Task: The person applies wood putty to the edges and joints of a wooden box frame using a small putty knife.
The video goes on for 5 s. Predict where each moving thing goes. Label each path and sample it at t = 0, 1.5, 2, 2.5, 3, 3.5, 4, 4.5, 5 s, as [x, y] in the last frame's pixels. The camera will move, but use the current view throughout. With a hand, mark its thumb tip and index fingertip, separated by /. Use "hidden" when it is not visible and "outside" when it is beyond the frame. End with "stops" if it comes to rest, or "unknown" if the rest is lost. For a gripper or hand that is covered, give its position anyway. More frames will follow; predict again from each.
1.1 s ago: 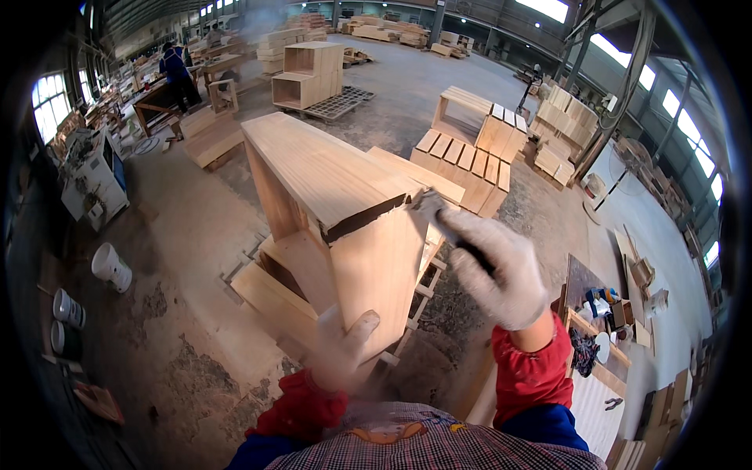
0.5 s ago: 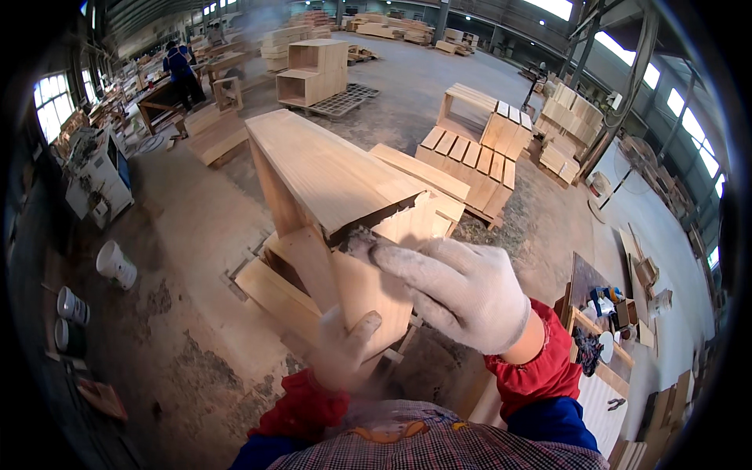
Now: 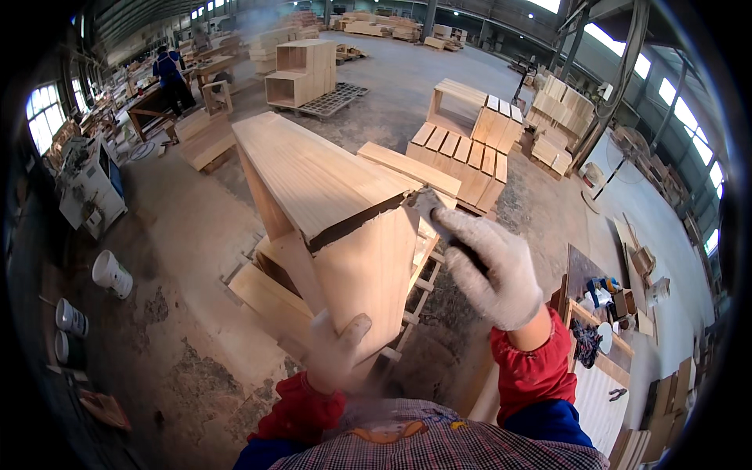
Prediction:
wooden box frame: [323, 233] [328, 224] [327, 226] [325, 227] [328, 229] [320, 239] [332, 245] [353, 259] [348, 247]
small putty knife: [447, 229] [357, 266] [353, 271] [347, 262] [437, 240] [465, 219] [471, 204] [492, 304] [461, 365]
left hand: [363, 318]/[368, 316] [367, 316]/[372, 300] [366, 315]/[372, 296] [365, 319]/[369, 306] [365, 318]/[372, 306] [355, 324]/[359, 325] [352, 326]/[356, 321] [408, 361]/[403, 330] [288, 198]/[306, 180]
right hand: [458, 253]/[447, 213] [376, 304]/[359, 265] [370, 305]/[350, 268] [392, 302]/[361, 258] [467, 266]/[440, 231] [487, 242]/[467, 205] [485, 231]/[461, 192] [494, 283]/[487, 274] [465, 330]/[461, 320]

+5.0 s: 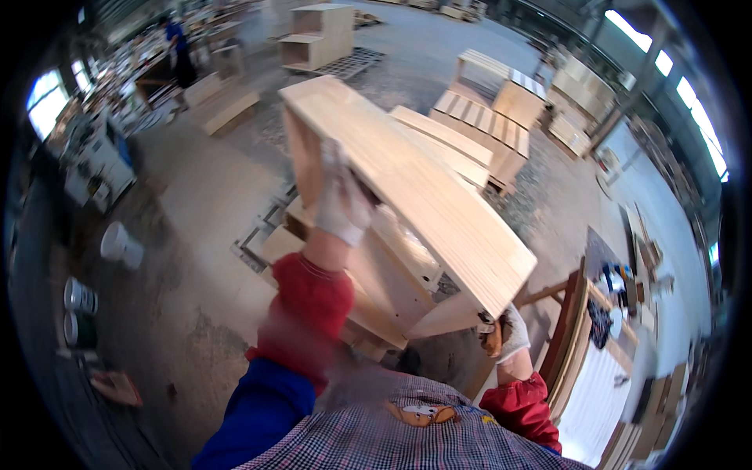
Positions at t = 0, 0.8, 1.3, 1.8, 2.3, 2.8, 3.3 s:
wooden box frame: [394, 211] [497, 264] [539, 288] [557, 239] [564, 187] [529, 138] [487, 99]
small putty knife: [493, 335] hidden hidden hidden hidden [557, 209] [560, 174]
left hand: [337, 157]/[352, 139] [592, 366]/[593, 354] [609, 372]/[607, 359] [620, 280]/[616, 279] [607, 191]/[604, 191] [542, 121]/[541, 118] [473, 80]/[475, 85]
right hand: [499, 300]/[495, 290] [520, 345]/[511, 346] [536, 372]/[530, 372] [550, 340]/[545, 339] [563, 274]/[559, 273] [554, 195]/[551, 194] [558, 166]/[555, 168]

